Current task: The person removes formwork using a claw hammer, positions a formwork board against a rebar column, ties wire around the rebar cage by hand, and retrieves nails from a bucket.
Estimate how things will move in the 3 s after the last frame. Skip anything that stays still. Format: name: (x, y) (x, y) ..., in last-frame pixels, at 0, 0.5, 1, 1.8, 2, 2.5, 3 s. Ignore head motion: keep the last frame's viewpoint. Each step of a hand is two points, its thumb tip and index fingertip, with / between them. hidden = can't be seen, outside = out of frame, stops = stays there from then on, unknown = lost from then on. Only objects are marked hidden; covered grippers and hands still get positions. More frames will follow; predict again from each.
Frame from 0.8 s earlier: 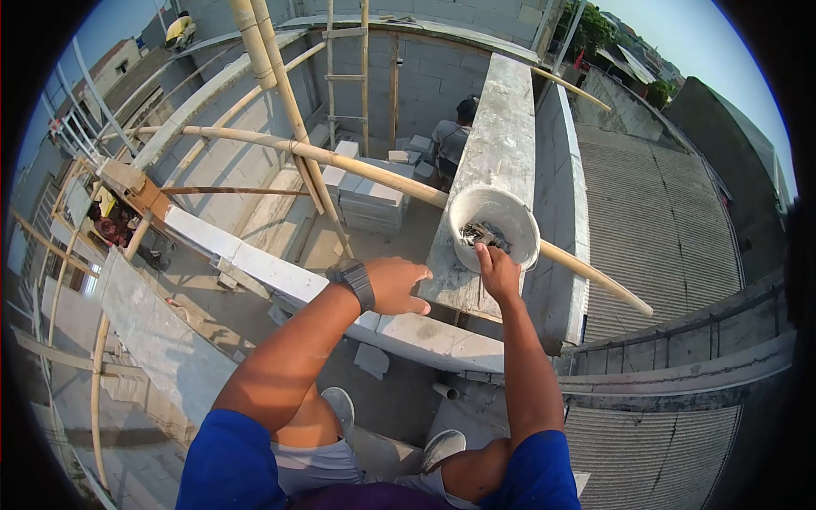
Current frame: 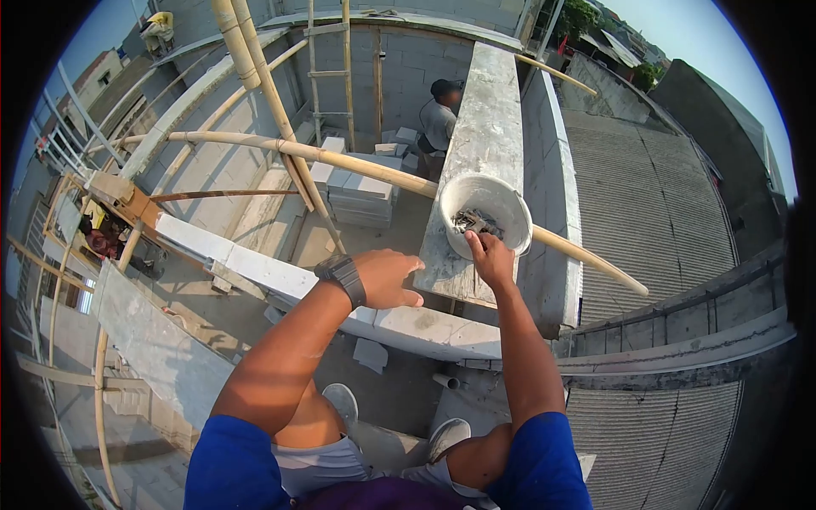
left hand: (418, 303)/(416, 267) (422, 308)/(421, 269) (423, 309)/(425, 271) (426, 309)/(422, 274) (415, 314)/(412, 289) (441, 299)/(432, 267) (453, 279)/(436, 250)
right hand: (469, 233)/(478, 245) (471, 236)/(476, 245) (472, 235)/(476, 245) (486, 224)/(480, 239) (475, 230)/(483, 235) (471, 236)/(483, 240) (464, 232)/(474, 242)

